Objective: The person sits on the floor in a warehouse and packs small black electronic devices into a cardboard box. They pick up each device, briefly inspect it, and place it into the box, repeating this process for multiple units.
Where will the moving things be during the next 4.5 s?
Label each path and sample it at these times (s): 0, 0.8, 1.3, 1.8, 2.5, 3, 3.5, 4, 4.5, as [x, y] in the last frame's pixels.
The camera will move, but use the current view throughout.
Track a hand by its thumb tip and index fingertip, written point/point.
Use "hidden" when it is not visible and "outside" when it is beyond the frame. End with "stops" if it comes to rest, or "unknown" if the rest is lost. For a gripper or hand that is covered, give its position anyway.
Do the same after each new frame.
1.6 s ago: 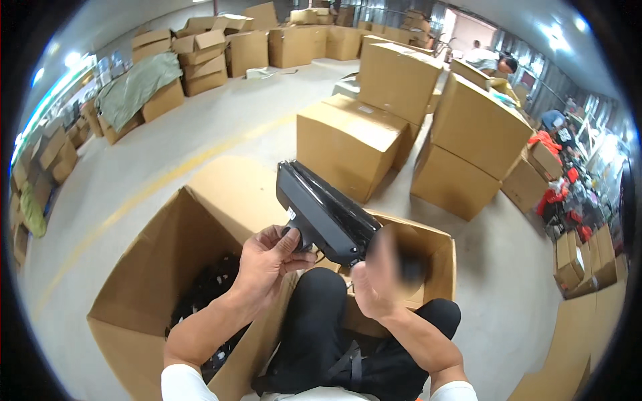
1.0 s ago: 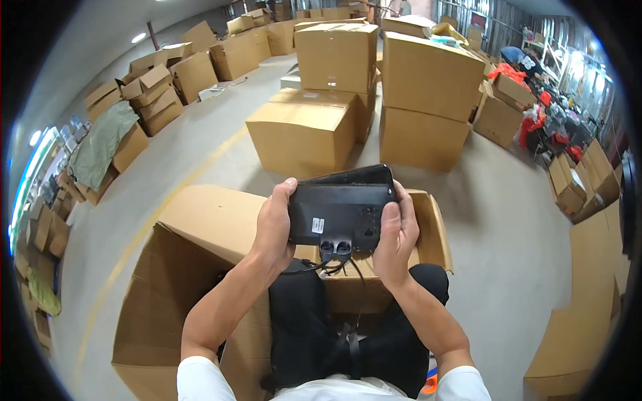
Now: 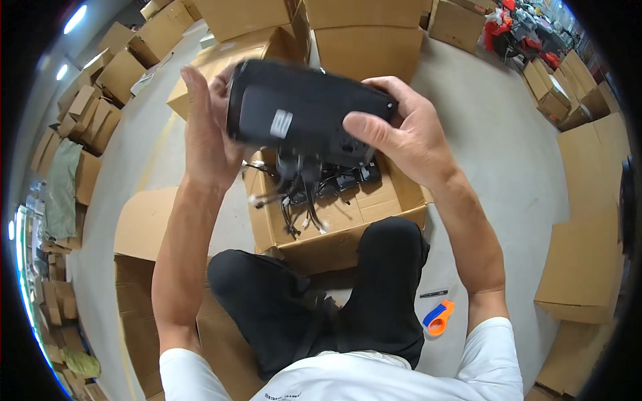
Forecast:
black display unit with cables: [309, 112] [380, 154] [382, 166] [379, 167] [377, 167] [375, 164] [376, 167] [376, 167] hidden
left hand: [226, 75]/[256, 88] [352, 173]/[349, 171] [352, 169]/[352, 171] [344, 172]/[345, 173] [358, 178]/[357, 156] [345, 190]/[339, 165] [254, 190]/[248, 169] [169, 295]/[164, 289] [214, 318]/[213, 317]
right hand: [342, 120]/[351, 95] [383, 152]/[400, 155] [383, 163]/[397, 167] [381, 163]/[385, 170] [381, 161]/[379, 169] [382, 161]/[378, 171] [366, 209]/[373, 210] [272, 225]/[254, 213] [160, 312]/[152, 308]

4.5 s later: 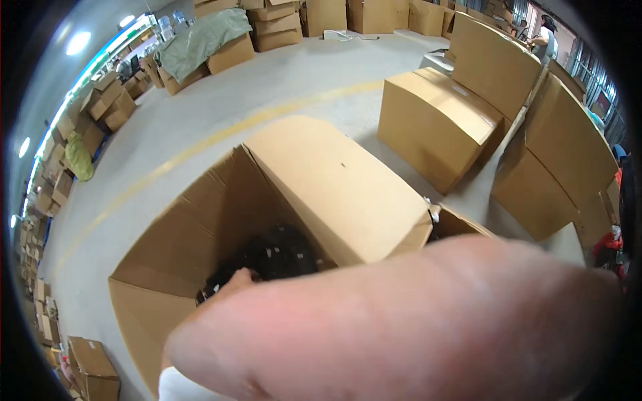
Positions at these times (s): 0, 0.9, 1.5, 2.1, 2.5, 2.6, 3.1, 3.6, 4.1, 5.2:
black display unit with cables: hidden hidden [359, 299] [503, 293] [501, 302] [498, 311] [531, 320] [549, 320] [566, 300] [483, 322]
black display unit with cables: hidden hidden hidden hidden [405, 255] [441, 276] hidden hidden hidden hidden
left hand: [262, 281]/[259, 278] [255, 289]/[255, 292] [251, 258]/[257, 251] [228, 305]/[227, 305] [393, 227]/[400, 222] [461, 234]/[467, 240] [532, 261]/[518, 271] [564, 280]/[553, 275] [560, 315]/[558, 297] [475, 326]/[473, 323]
right hand: [335, 300]/[317, 281] [345, 308]/[338, 261] [393, 279]/[395, 255] [532, 289]/[523, 278] [536, 288]/[528, 269] [535, 297]/[529, 276] [563, 307]/[551, 296] [564, 315]/[550, 309] [565, 332]/[552, 306] [505, 305]/[505, 305]

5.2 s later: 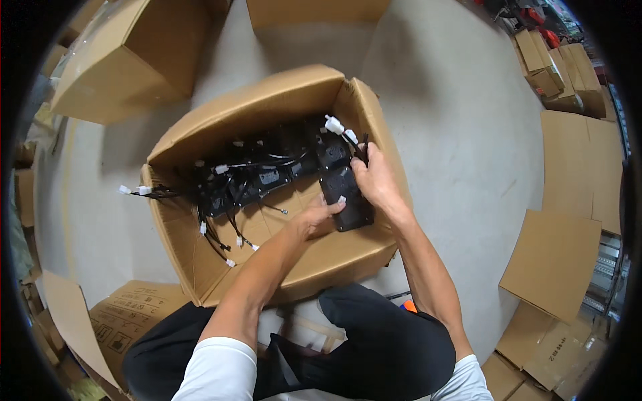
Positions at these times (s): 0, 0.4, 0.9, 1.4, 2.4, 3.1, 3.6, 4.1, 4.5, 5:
black display unit with cables: [347, 196] [346, 189] [336, 204] stops
left hand: [347, 200]/[345, 191] [342, 200]/[319, 181] [73, 360]/[76, 350] [188, 336]/[178, 330] unknown
right hand: [356, 159]/[360, 154] [344, 150]/[358, 119] [399, 182]/[397, 172] [431, 197]/[431, 178] unknown

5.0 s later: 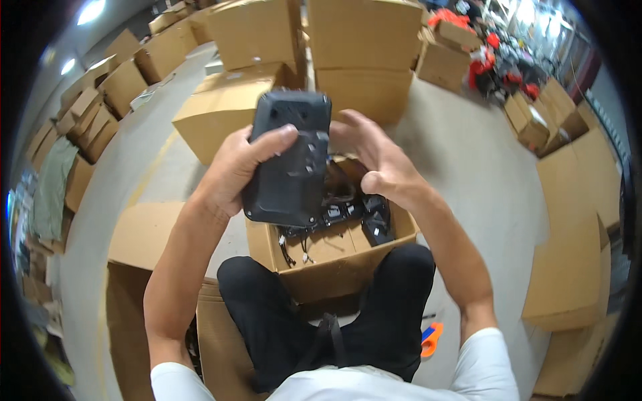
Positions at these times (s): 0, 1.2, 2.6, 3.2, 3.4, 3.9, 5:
black display unit with cables: [288, 158] [360, 230] hidden hidden hidden hidden hidden
pair of black display units with cables: hidden hidden hidden hidden hidden [118, 281] [279, 251]
left hand: [291, 127]/[295, 136] [351, 239]/[346, 242] [200, 327]/[201, 332] [213, 305]/[207, 303] [215, 314]/[215, 314] [117, 294]/[119, 305] [243, 177]/[242, 118]
right hand: [362, 187]/[337, 126] [371, 211]/[371, 211] [376, 223]/[373, 216] [376, 217]/[374, 210] [374, 218]/[372, 210] [204, 250]/[185, 219] [289, 177]/[289, 202]

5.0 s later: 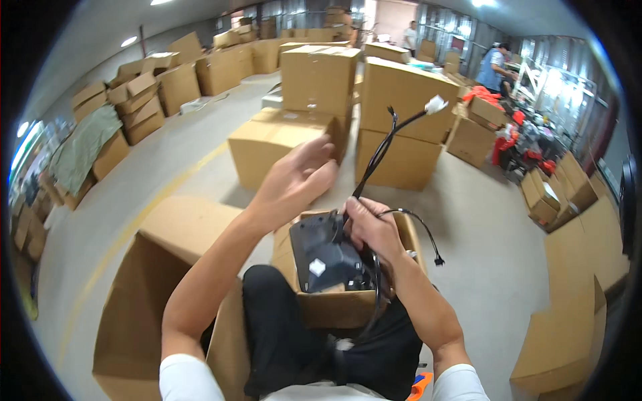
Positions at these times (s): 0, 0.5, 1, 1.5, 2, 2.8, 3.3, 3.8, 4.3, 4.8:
pair of black display units with cables: [326, 253] [376, 214] [362, 232] [345, 227] [357, 235] [380, 199] [335, 258] [328, 290] [342, 290] [340, 294]
left hand: [334, 186]/[330, 153] [373, 219]/[363, 192] [364, 234]/[357, 220] [344, 217]/[346, 213] [317, 200]/[329, 198] [387, 202]/[381, 199] [342, 260]/[339, 262] [329, 290]/[328, 291] [341, 288]/[342, 290] [337, 297]/[329, 296]
right hand: [348, 201]/[341, 220] [425, 178]/[408, 178] [392, 192]/[382, 200] [365, 243]/[372, 229] [373, 247]/[387, 223] [394, 227]/[401, 195] [378, 257]/[376, 252] [367, 279]/[364, 279] [372, 273]/[372, 272] [375, 272]/[374, 272]

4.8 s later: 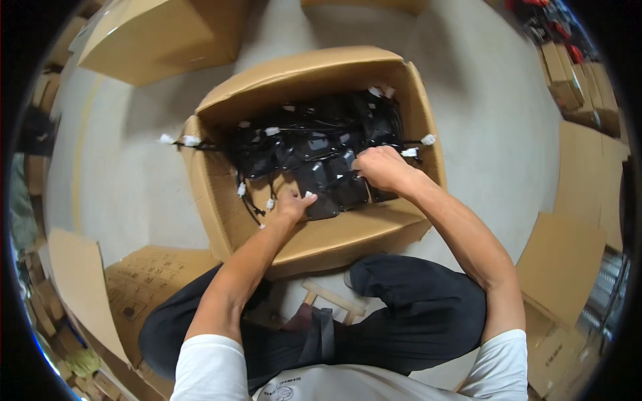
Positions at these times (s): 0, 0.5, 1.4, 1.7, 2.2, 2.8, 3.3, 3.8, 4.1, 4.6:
pair of black display units with cables: [317, 190] hidden hidden hidden hidden hidden hidden hidden hidden outside
black display unit with cables: hidden hidden hidden hidden [125, 346] [113, 382] [118, 395] [136, 395] [116, 391] outside
black display unit with cables: hidden hidden hidden [216, 312] [157, 369] outside [115, 382] [111, 380] hidden hidden
left hand: [314, 197]/[303, 195] [309, 136]/[303, 117] [221, 327]/[195, 305] [227, 329]/[207, 316] [154, 383]/[141, 359] outside/[121, 375] outside/[111, 390] outside/[103, 369] unknown
right hand: [367, 171]/[365, 170] [376, 171]/[367, 151] [421, 172]/[419, 163] [430, 179]/[430, 167] [221, 338]/[194, 317] outside [90, 377]/[82, 360] [109, 400]/[91, 349] unknown

